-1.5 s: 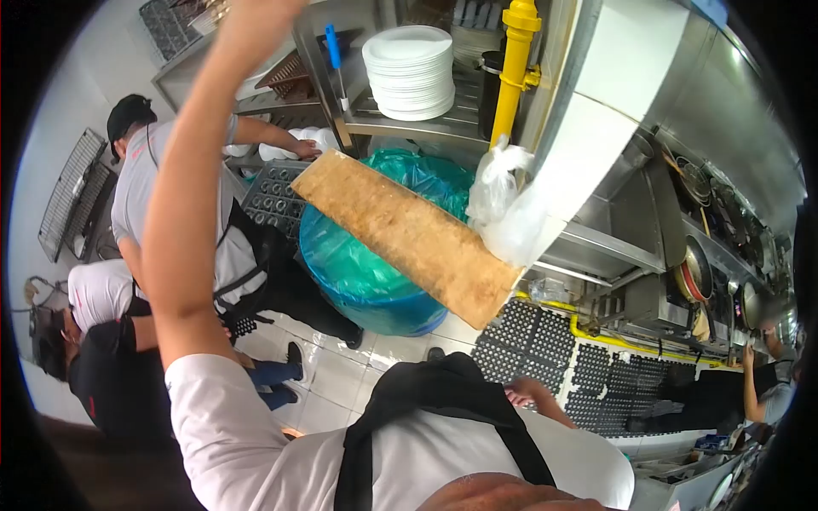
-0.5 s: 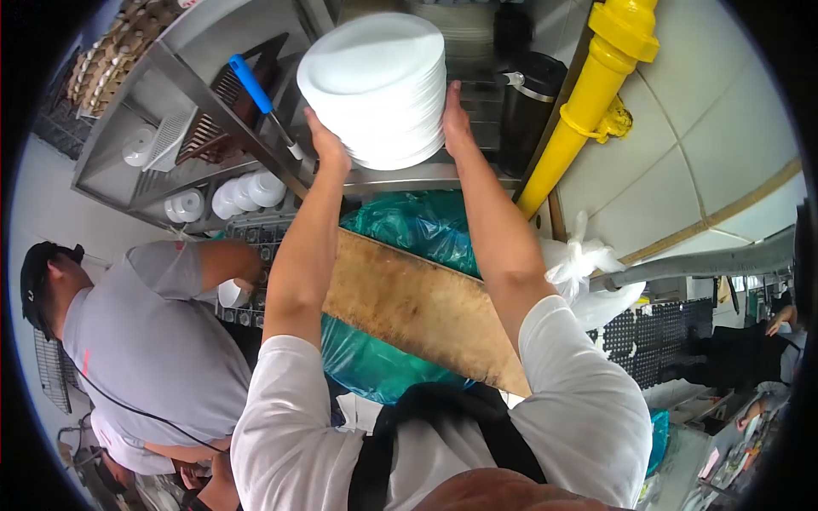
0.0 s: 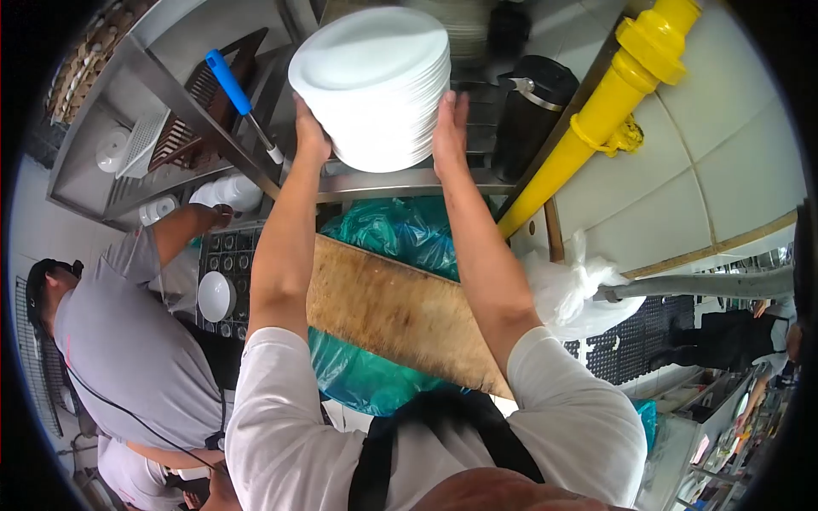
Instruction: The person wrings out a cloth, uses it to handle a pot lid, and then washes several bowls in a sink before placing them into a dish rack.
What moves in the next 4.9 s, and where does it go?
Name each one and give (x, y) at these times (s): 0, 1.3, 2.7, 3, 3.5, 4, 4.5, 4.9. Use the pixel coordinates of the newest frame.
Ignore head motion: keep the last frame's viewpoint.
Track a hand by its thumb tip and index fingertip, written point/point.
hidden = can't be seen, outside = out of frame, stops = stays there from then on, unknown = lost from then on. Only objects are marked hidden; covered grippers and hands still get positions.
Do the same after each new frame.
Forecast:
blue-grey cloth: hidden hidden (545, 466) (604, 463) (596, 448) (642, 451) (641, 467) (609, 464)
right hand: (449, 93)/(464, 96) (460, 369)/(451, 357) (576, 448)/(576, 424) (695, 434)/(709, 400) (650, 425)/(662, 402) (702, 441)/(712, 434) (625, 482)/(685, 438) (714, 436)/(721, 427)

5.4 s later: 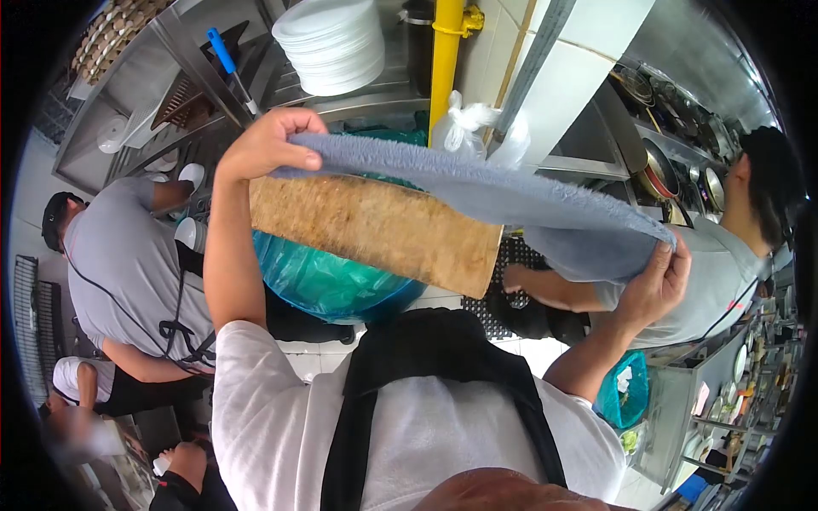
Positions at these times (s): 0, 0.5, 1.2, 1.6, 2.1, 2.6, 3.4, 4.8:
blue-grey cloth: (492, 192) (468, 180) (479, 195) (477, 258) (524, 257) (559, 250) (526, 218) (543, 250)
left hand: (321, 154)/(318, 144) (288, 108)/(293, 98) (290, 111)/(298, 109) (365, 204)/(367, 185) (476, 194)/(484, 179) (516, 247)/(525, 208) (504, 233)/(507, 188) (558, 237)/(552, 241)
right hand: (667, 239)/(665, 227) (596, 219)/(602, 221) (656, 225)/(653, 222) (577, 261)/(579, 255) (595, 282)/(597, 270) (588, 247)/(593, 230) (548, 218)/(550, 195) (552, 216)/(539, 206)

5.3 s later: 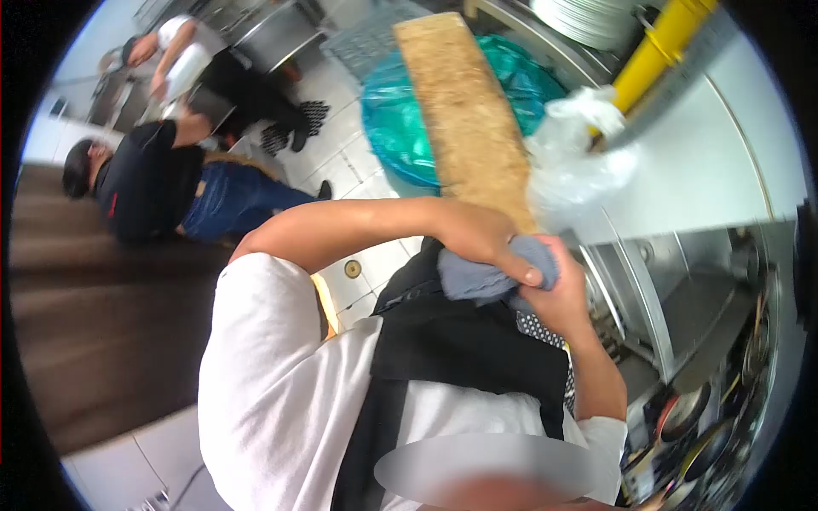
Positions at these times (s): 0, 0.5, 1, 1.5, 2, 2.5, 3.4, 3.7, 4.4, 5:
blue-grey cloth: (492, 271) (437, 252) (373, 140) (273, 149) (286, 158) (297, 178) (288, 173) (276, 168) (272, 175) (283, 168)
left hand: (520, 282)/(517, 256) (422, 253)/(456, 272) (356, 142)/(362, 135) (289, 128)/(281, 144) (287, 159)/(296, 163) (279, 174)/(283, 158) (288, 174)/(291, 167) (283, 161)/(287, 154) (266, 166)/(277, 150) (283, 163)/(286, 155)
right hand: (521, 280)/(529, 241) (424, 287)/(404, 258) (381, 153)/(385, 135) (287, 118)/(288, 115) (298, 169)/(288, 132) (293, 188)/(299, 184) (289, 167)/(281, 190) (265, 181)/(265, 177) (277, 209)/(274, 208) (279, 195)/(275, 195)

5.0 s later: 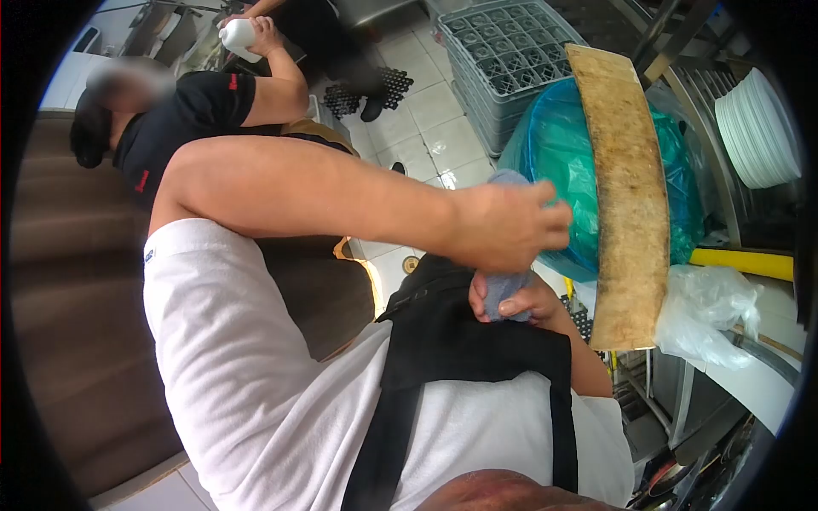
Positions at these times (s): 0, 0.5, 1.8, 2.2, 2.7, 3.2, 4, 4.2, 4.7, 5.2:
blue-grey cloth: (507, 262) (504, 200) (495, 203) (519, 207) (489, 140) (469, 42) outside outside (650, 132) (618, 36)
left hand: (505, 251)/(512, 241) (489, 216)/(482, 209) (509, 223)/(506, 222) (510, 209)/(498, 173) (468, 118)/(473, 110) outside unknown
right hand: (506, 309)/(483, 291) (508, 212)/(509, 199) (515, 186)/(510, 171) (526, 226)/(537, 196) (532, 142)/(529, 133) (534, 137)/(530, 129) unknown

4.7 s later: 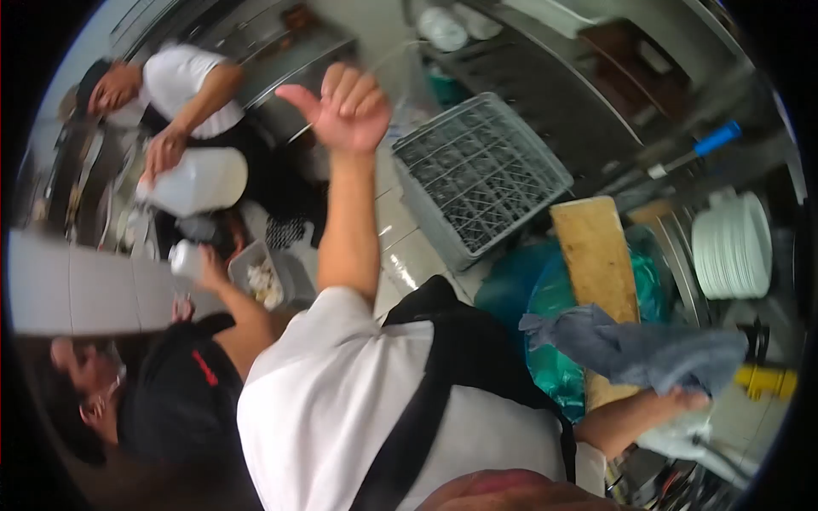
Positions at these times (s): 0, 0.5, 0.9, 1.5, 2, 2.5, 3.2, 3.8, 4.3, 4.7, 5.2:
blue-grey cloth: (639, 351) (613, 311) (598, 394) (621, 391) (573, 459) (544, 498) outside outside outside outside outside
left hand: (275, 92)/(326, 100) (588, 338)/(621, 318) (704, 368)/(716, 346) (662, 422)/(677, 419) (551, 505)/(547, 501) outside outside outside outside outside outside
right hand: (703, 341)/(719, 329) (693, 421)/(695, 405) (635, 487)/(637, 473) (634, 439)/(676, 426) (649, 488)/(658, 479) outside outside outside outside outside outside

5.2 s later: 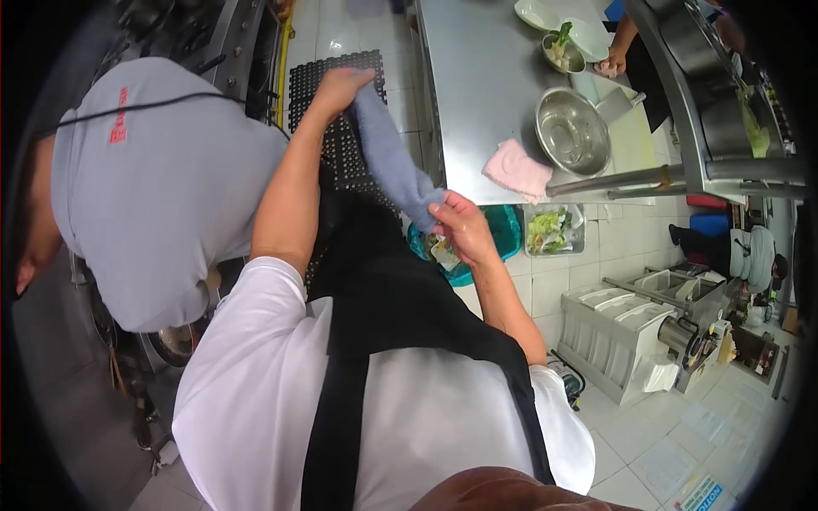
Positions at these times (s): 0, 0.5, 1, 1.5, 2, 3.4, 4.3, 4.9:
blue-grey cloth: (390, 156) (373, 112) (381, 73) outside outside outside stops
left hand: (371, 72)/(367, 83) (354, 54)/(357, 67) (347, 36)/(352, 43) outside unknown
right hand: (432, 206)/(428, 201) (409, 91)/(407, 93) (404, 33)/(404, 33) outside outside unknown

